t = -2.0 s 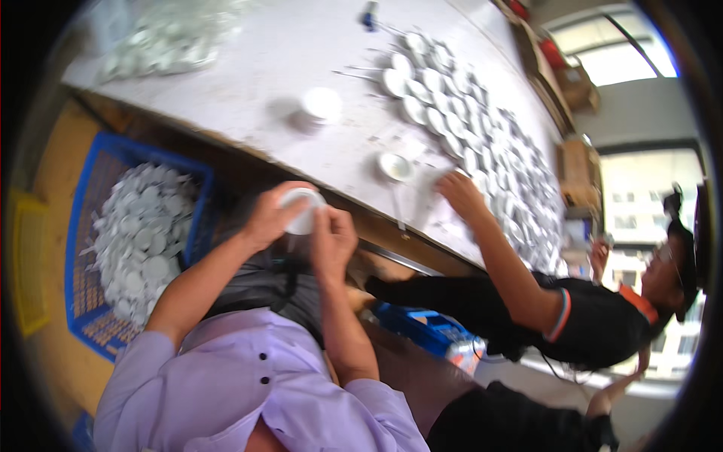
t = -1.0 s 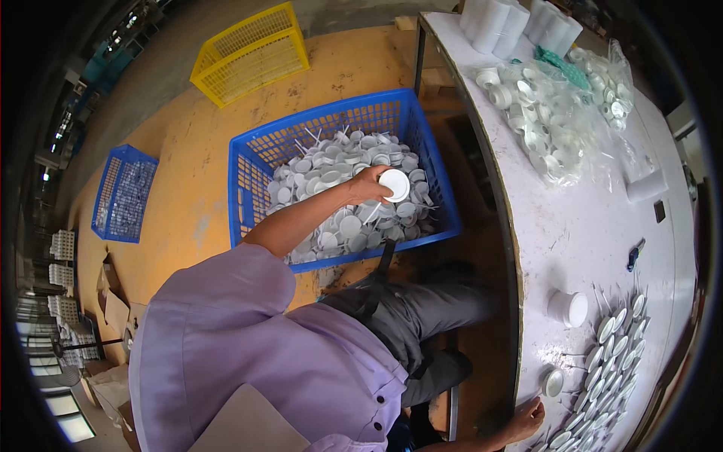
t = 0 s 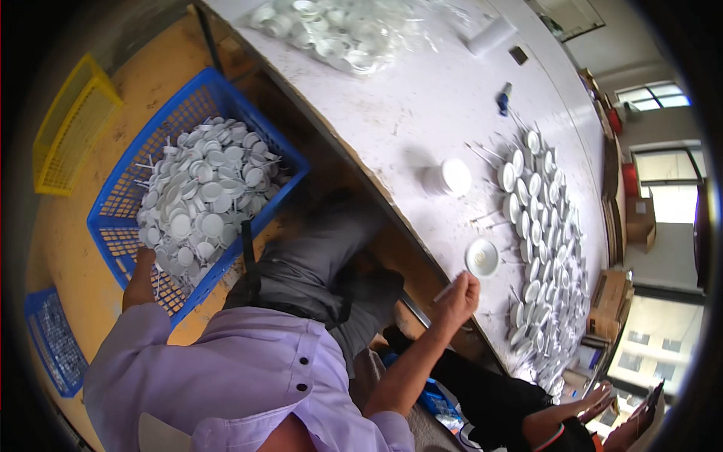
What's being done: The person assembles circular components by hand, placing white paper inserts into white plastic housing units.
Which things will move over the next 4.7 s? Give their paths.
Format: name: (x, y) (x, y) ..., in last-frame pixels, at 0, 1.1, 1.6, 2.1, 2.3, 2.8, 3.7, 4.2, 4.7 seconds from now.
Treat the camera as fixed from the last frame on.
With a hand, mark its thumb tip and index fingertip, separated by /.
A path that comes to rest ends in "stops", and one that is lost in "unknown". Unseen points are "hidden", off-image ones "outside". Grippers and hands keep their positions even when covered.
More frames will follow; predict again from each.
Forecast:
white round plastic housing with wire: (482, 258) (414, 212) (432, 208) (413, 247) (419, 257) (423, 266) (415, 259) stops
white paper disc insert: (456, 176) (456, 176) (469, 187) (470, 258) (463, 291) (430, 273) (419, 262) stops
left hand: (154, 245)/(149, 241) (406, 238)/(422, 185) (418, 233)/(441, 187) (404, 278)/(422, 229) (408, 282)/(431, 234) (419, 298)/(433, 246) (421, 266)/(427, 243) stops
right hand: (463, 274)/(458, 279) (472, 189)/(465, 204) (478, 197)/(470, 206) (468, 270)/(462, 268) (468, 294)/(467, 284) (433, 277)/(436, 267) (423, 266)/(423, 257) stops

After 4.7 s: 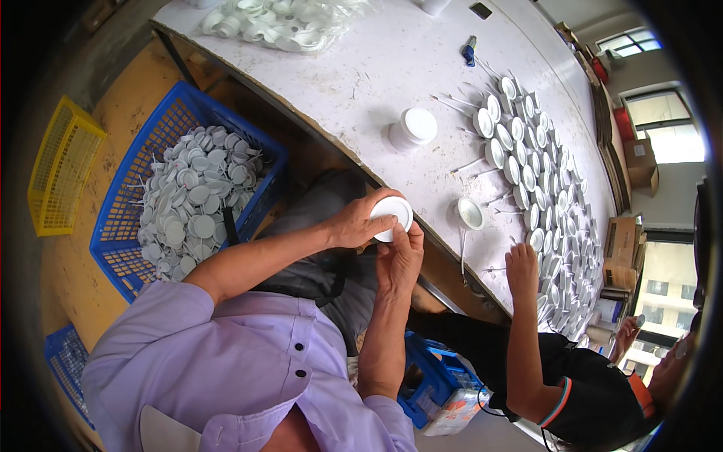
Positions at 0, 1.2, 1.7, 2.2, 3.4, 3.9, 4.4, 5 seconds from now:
white round plastic housing with wire: (391, 218) (240, 158) (180, 251) hidden hidden hidden hidden hidden
white round plastic housing with wire: (469, 214) (469, 214) (469, 214) (431, 196) (354, 180) (373, 201) (379, 211) (376, 209)
white paper disc insert: (391, 218) (242, 158) hidden hidden hidden hidden hidden hidden
white paper disc insert: (420, 124) (420, 124) (420, 124) (420, 124) (430, 127) (438, 200) (417, 226) (377, 208)
left hand: (395, 221)/(401, 200) (241, 167)/(230, 146) (181, 256)/(175, 248) (269, 221)/(271, 191) (358, 212)/(355, 162) (371, 232)/(377, 178) (372, 242)/(387, 192) (382, 230)/(385, 190)
right hand: (400, 224)/(407, 219) (473, 247)/(485, 245) (485, 236)/(490, 238) (421, 224)/(419, 229) (452, 139)/(443, 151) (445, 215)/(444, 211) (430, 234)/(430, 228) (393, 220)/(395, 214)

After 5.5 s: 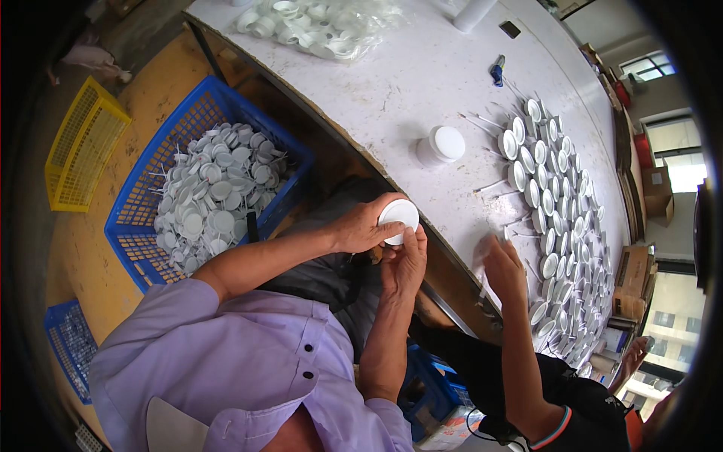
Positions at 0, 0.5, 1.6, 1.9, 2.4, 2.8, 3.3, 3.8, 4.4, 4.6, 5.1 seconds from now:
white round plastic housing with wire: (398, 220) (398, 220) (401, 224) (403, 224) (401, 225) (384, 207) (206, 194) hidden hidden hidden hidden
white round plastic housing with wire: hidden (484, 217) (484, 217) (484, 217) (484, 217) (484, 217) (484, 217) (432, 190) (368, 186) (370, 183) (377, 197)
white paper disc insert: (399, 220) (400, 220) (403, 224) (405, 224) (404, 227) (384, 208) (205, 194) hidden hidden hidden hidden
white paper disc insert: (448, 142) (448, 142) (448, 142) (448, 142) (448, 142) (448, 142) (448, 142) (448, 142) (452, 144) (453, 144) (471, 168)
left hand: (402, 227)/(405, 202) (400, 224)/(406, 201) (402, 226)/(414, 210) (411, 216)/(416, 209) (409, 220)/(415, 210) (377, 214)/(390, 189) (208, 199)/(205, 186) (317, 188)/(323, 151) (372, 215)/(370, 164) (374, 216)/(375, 163) (379, 230)/(383, 176)
right hand: (412, 229)/(412, 224) (410, 227)/(413, 221) (417, 224)/(418, 228) (417, 225)/(418, 229) (419, 224)/(418, 232) (432, 233)/(433, 233) (476, 236)/(479, 241) (422, 211)/(418, 219) (470, 159)/(466, 176) (464, 151)/(463, 169) (478, 181)/(473, 178)

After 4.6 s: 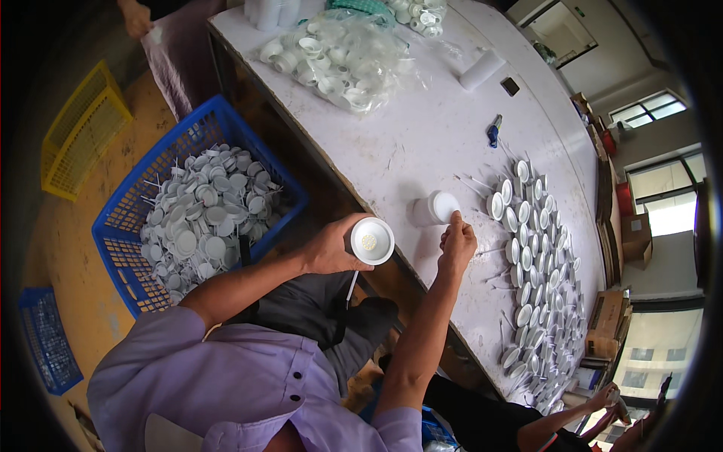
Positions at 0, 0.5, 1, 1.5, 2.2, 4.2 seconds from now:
white round plastic housing with wire: (372, 241) (377, 254) (394, 268) (395, 273) (392, 271) hidden
white paper disc insert: (446, 207) (461, 230) (425, 285) (396, 274) (392, 271) hidden
left hand: (371, 270)/(376, 221) (374, 282)/(382, 233) (386, 292)/(399, 246) (391, 293)/(403, 259) (390, 275)/(398, 250) (210, 220)/(207, 210)
right hand: (455, 213)/(451, 229) (464, 241)/(460, 238) (434, 288)/(431, 285) (403, 279)/(404, 277) (400, 274)/(402, 272) (462, 279)/(467, 284)

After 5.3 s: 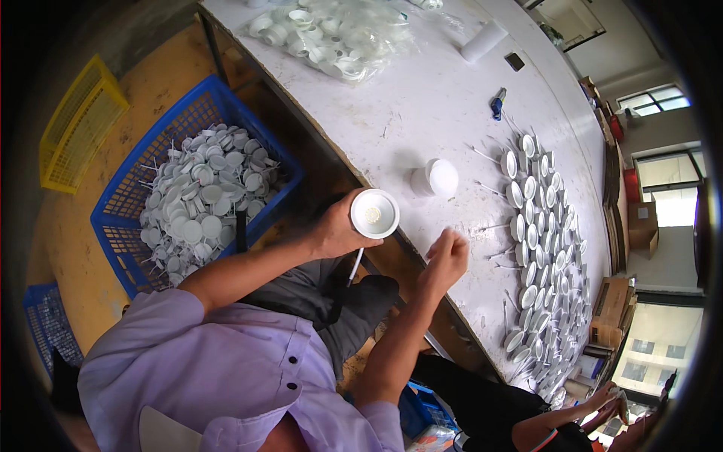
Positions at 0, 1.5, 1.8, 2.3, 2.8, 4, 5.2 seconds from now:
white round plastic housing with wire: (374, 214) (383, 247) stops
white paper disc insert: (444, 177) (408, 259) (389, 249) stops
left hand: (382, 242)/(379, 197) (380, 277)/(395, 230) (388, 266)/(391, 229) (386, 252)/(388, 224) (381, 249)/(387, 223) (385, 252)/(393, 234) (385, 254)/(394, 232)
right hand: (443, 229)/(437, 236) (418, 267)/(411, 266) (400, 259)/(397, 255) (395, 253)/(395, 249) (391, 252)/(394, 248) (394, 257)/(396, 257) (394, 256)/(398, 257)

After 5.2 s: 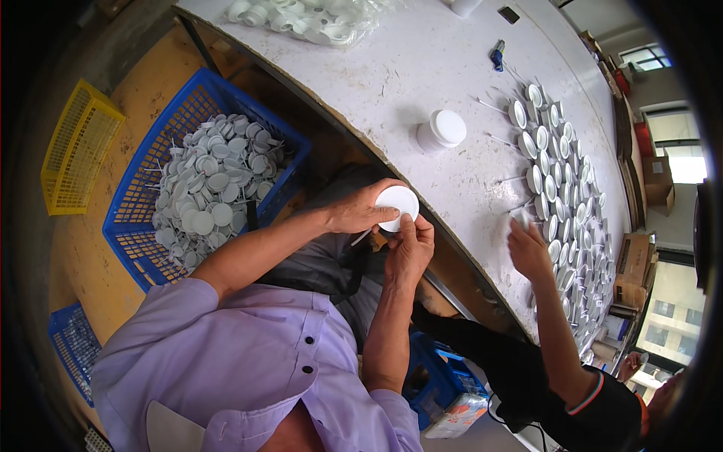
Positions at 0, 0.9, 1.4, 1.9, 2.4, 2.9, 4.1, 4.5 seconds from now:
white round plastic housing with wire: (396, 208) (394, 209) (394, 209) (394, 208) (394, 211) (359, 177) hidden hidden
white round plastic housing with wire: hidden (502, 201) (502, 201) (502, 201) (502, 201) (502, 201) (369, 170) (363, 175)
white paper disc insert: (396, 208) (394, 209) (394, 209) (394, 208) (394, 211) (359, 177) hidden hidden
left hand: (399, 214)/(405, 191) (394, 215)/(403, 193) (395, 208)/(403, 194) (395, 209)/(405, 194) (381, 237)/(409, 194) (359, 171)/(366, 163) (371, 199)/(368, 142) (367, 205)/(362, 150)
right hand: (408, 216)/(413, 217) (411, 212)/(412, 217) (411, 212)/(412, 218) (411, 211)/(412, 217) (407, 219)/(415, 216) (459, 224)/(462, 222) (412, 188)/(411, 191) (467, 134)/(465, 151)

